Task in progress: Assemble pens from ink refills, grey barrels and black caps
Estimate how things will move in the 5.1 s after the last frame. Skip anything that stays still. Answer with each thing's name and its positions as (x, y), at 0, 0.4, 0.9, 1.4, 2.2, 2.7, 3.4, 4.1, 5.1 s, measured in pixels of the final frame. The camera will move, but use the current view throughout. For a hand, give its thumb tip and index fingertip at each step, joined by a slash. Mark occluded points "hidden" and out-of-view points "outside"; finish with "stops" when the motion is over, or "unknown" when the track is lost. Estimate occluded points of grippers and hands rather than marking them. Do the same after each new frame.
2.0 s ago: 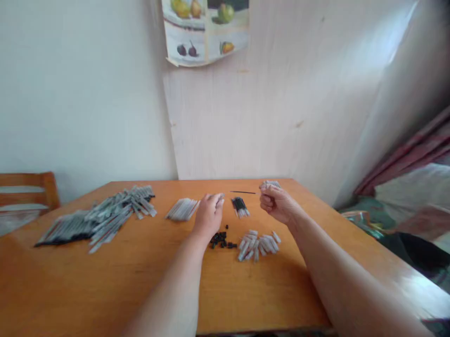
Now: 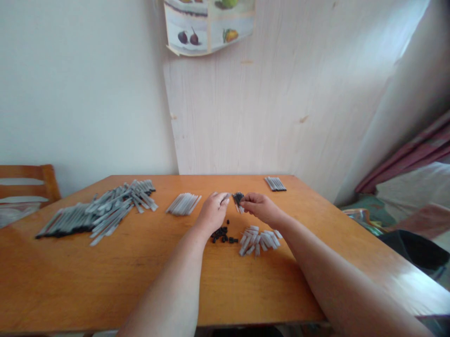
grey pen barrel: (224, 200) (223, 199) (224, 200) (230, 202) (231, 205) (232, 205) stops
left hand: (228, 200)/(232, 197) (227, 200)/(230, 196) (228, 202)/(232, 197) (234, 204)/(238, 202) (236, 206)/(240, 205) (236, 207)/(241, 207) (238, 208)/(243, 207) stops
right hand: (241, 205)/(243, 208) (234, 223)/(227, 223) (236, 209)/(237, 212) (242, 198)/(242, 201) (242, 203)/(240, 203) (243, 204)/(241, 205) (244, 196)/(246, 207) (242, 200)/(244, 207) (242, 200)/(247, 211)

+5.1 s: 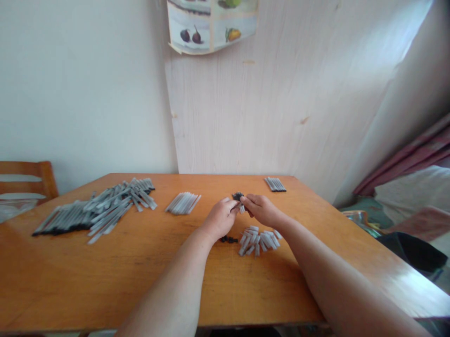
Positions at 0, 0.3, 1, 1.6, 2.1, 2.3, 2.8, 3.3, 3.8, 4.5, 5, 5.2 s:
grey pen barrel: (236, 206) (236, 206) (238, 205) (239, 206) (240, 205) (240, 205) (240, 204) (227, 193) (223, 196) (222, 197) (217, 193) (215, 192)
small black end cap: hidden hidden hidden hidden hidden hidden (249, 196) (229, 182) (225, 182) (222, 181) (209, 180) (203, 181)
left hand: (240, 208)/(243, 209) (241, 208)/(244, 209) (241, 208)/(239, 210) (241, 208)/(241, 211) (241, 208)/(240, 214) (241, 209)/(241, 213) (241, 209)/(241, 211) (231, 198)/(229, 201) (228, 196)/(226, 198) (227, 196)/(225, 198) (222, 193)/(219, 194) (219, 191)/(216, 193)
right hand: (242, 199)/(247, 210) (242, 200)/(248, 209) (246, 195)/(251, 206) (248, 193)/(253, 205) (249, 192)/(252, 203) (249, 192)/(252, 202) (251, 190)/(250, 201) (251, 216)/(255, 217) (260, 226)/(258, 227) (257, 226)/(255, 226) (248, 217)/(248, 216) (241, 217)/(240, 215)

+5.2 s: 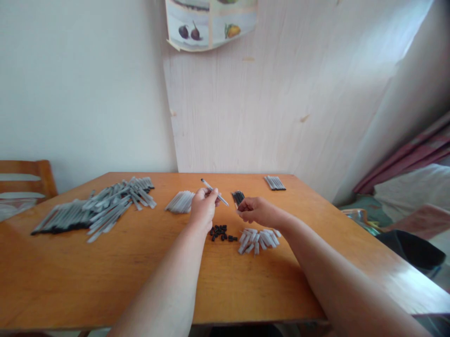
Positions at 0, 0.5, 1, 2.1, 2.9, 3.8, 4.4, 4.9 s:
grey pen barrel: (214, 191) (216, 192) (220, 194) (216, 196) (221, 191) (236, 201) (243, 190) (274, 181)
small black end cap: (202, 180) (203, 182) (206, 183) (200, 189) (210, 176) hidden hidden hidden
translucent pen cap: (239, 213) (237, 210) (236, 207) (234, 203) (231, 205) (231, 191) (230, 184) (267, 174)
left hand: (218, 190)/(216, 192) (219, 190)/(217, 192) (223, 191)/(220, 194) (221, 192)/(219, 196) (226, 192)/(223, 190) (229, 205)/(233, 201) (216, 197)/(216, 193) (213, 194)/(214, 201)
right hand: (240, 216)/(239, 214) (236, 212)/(236, 210) (236, 211)/(237, 210) (235, 204)/(235, 207) (234, 206)/(234, 209) (246, 201)/(246, 204) (255, 196)/(257, 199) (278, 189)/(277, 192)

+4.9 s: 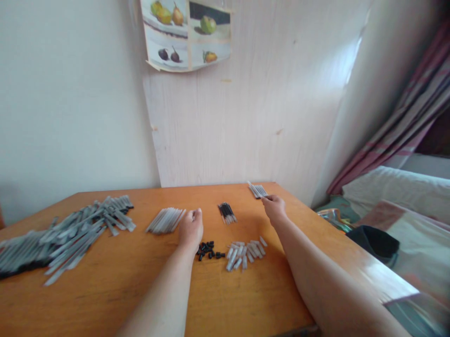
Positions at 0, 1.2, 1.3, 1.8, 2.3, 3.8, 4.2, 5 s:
left hand: (200, 210)/(201, 216) (199, 211)/(200, 215) (200, 211)/(200, 215) (200, 211)/(200, 213) (200, 211)/(199, 213) (199, 211)/(200, 213) (200, 211)/(201, 214) (190, 218)/(189, 218)
right hand: (262, 199)/(262, 201) (266, 195)/(266, 196) (266, 195)/(266, 196) (265, 197)/(264, 199) (268, 196)/(267, 200) (270, 194)/(269, 197) (270, 197)/(268, 200) (267, 204)/(266, 205)

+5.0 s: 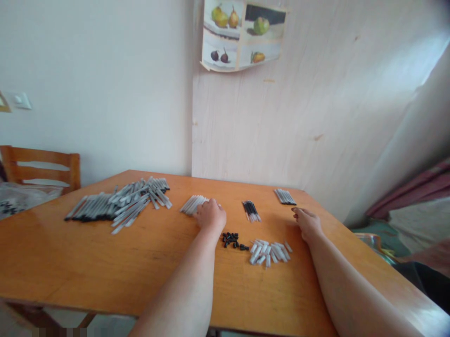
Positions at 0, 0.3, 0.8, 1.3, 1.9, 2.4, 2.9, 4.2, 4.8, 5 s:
grey pen barrel: hidden (209, 203) (220, 209) (222, 207) (224, 201) (226, 201) (227, 200) (229, 197) stops
left hand: (218, 207)/(216, 207) (216, 210)/(214, 208) (217, 213)/(214, 211) (217, 212)/(216, 211) (229, 201)/(228, 200) (229, 202)/(230, 198) (229, 203)/(231, 199) (235, 196)/(236, 193) stops
right hand: (294, 210)/(292, 210) (294, 210)/(292, 210) (293, 209)/(291, 211) (291, 209)/(290, 212) (263, 217)/(264, 219) (261, 217)/(262, 220) (262, 217)/(264, 223) (266, 208)/(267, 209) stops

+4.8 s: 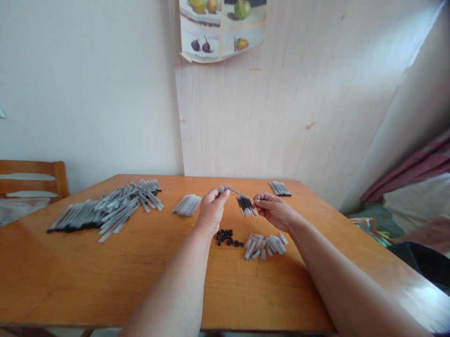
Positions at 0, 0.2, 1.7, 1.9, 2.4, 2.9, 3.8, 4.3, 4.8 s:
grey pen barrel: (221, 192) (221, 191) (219, 203) (222, 205) (228, 205) (226, 207) (226, 207) (226, 206) (225, 193)
black ink refill: (241, 195) (241, 194) (239, 191) (241, 191) (249, 188) (237, 202) (235, 207) (238, 204) (254, 191)
right hand: (257, 203)/(258, 203) (256, 203)/(257, 203) (259, 199)/(260, 197) (262, 195)/(262, 194) (262, 188)/(257, 186) (249, 204)/(242, 201) (247, 207)/(240, 205) (252, 202)/(245, 203) (269, 187)/(265, 190)

